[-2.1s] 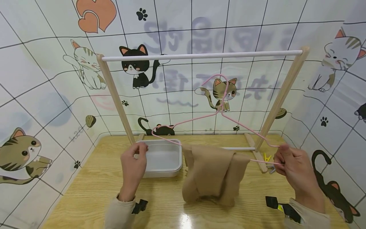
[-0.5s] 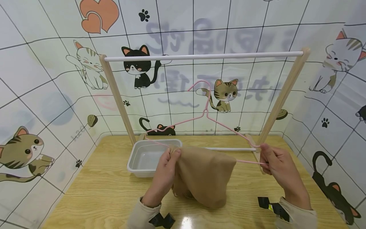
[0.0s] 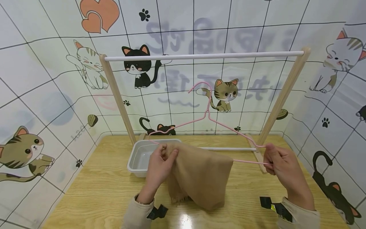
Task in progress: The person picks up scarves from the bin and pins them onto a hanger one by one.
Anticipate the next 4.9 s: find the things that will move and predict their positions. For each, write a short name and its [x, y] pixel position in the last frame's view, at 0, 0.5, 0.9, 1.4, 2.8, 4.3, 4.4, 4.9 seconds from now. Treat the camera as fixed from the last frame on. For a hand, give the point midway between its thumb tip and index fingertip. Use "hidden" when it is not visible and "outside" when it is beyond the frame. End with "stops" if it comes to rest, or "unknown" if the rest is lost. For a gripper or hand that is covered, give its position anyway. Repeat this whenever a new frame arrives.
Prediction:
left hand: [177, 151] [186, 149] [218, 158] [224, 163] [213, 160] [206, 159] [202, 156] [176, 141]

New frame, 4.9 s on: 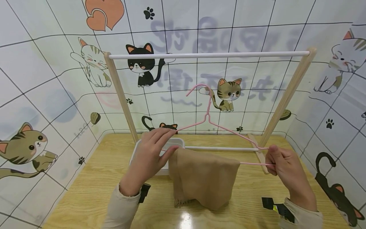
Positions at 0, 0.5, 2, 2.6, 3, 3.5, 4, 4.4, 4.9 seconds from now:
pink wire hanger: [208, 120] [208, 120] [206, 121] [207, 122] [208, 122] [206, 123] [205, 123] [202, 120] [200, 119]
tan fringed scarf: [204, 177] [205, 178] [202, 178] [203, 180] [203, 180] [201, 180] [200, 180] [197, 178] [195, 176]
left hand: [180, 139] [166, 136] [171, 143] [169, 145] [169, 143] [168, 141] [167, 140] [162, 138] [160, 138]
right hand: [275, 157] [276, 157] [273, 157] [273, 157] [274, 157] [271, 158] [267, 154] [271, 152] [278, 149]

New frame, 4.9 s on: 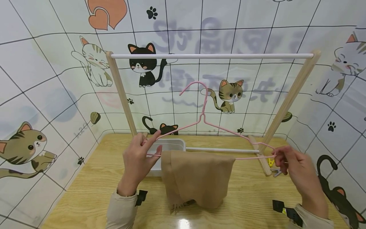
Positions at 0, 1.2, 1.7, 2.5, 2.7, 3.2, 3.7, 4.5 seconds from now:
right hand: [281, 151] [291, 148] [286, 151] [279, 157] [278, 159] [277, 160] [276, 160] [275, 163]

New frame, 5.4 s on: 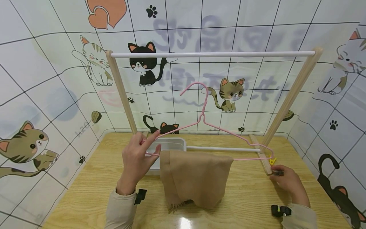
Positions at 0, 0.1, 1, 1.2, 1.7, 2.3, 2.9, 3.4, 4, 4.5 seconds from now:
gray clothespin: [277, 172] [278, 172] [280, 168] [280, 167] [282, 162] [282, 158] [281, 155] [281, 153] [279, 151] [278, 150]
right hand: [274, 172] [275, 172] [283, 161] [283, 161] [281, 161] [281, 156] [280, 154] [281, 151] [279, 150] [279, 148]

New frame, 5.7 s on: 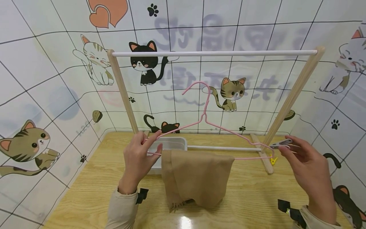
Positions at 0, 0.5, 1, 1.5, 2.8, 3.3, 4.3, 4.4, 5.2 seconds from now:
tan fringed scarf: [197, 177] [197, 178] [197, 178] [197, 178] [194, 180] [191, 183] [189, 186] stops
gray clothespin: [281, 144] [278, 142] [270, 140] [254, 139] [190, 151] [177, 151] [168, 153] [168, 153] [169, 150]
right hand: [286, 141] [283, 140] [274, 140] [257, 141] [191, 152] [177, 151] [167, 154] [167, 154] [168, 149]

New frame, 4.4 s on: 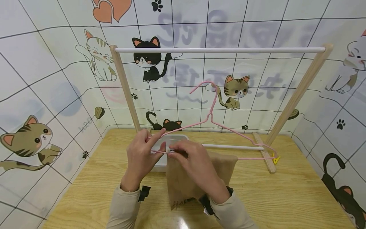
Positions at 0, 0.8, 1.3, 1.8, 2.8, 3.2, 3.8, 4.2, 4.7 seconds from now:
tan fringed scarf: [192, 184] [192, 184] [192, 184] [194, 181] [200, 177] stops
right hand: [170, 152] [171, 147] [170, 148] [174, 146] [204, 144] [219, 139] [242, 136] [254, 134] [271, 132]

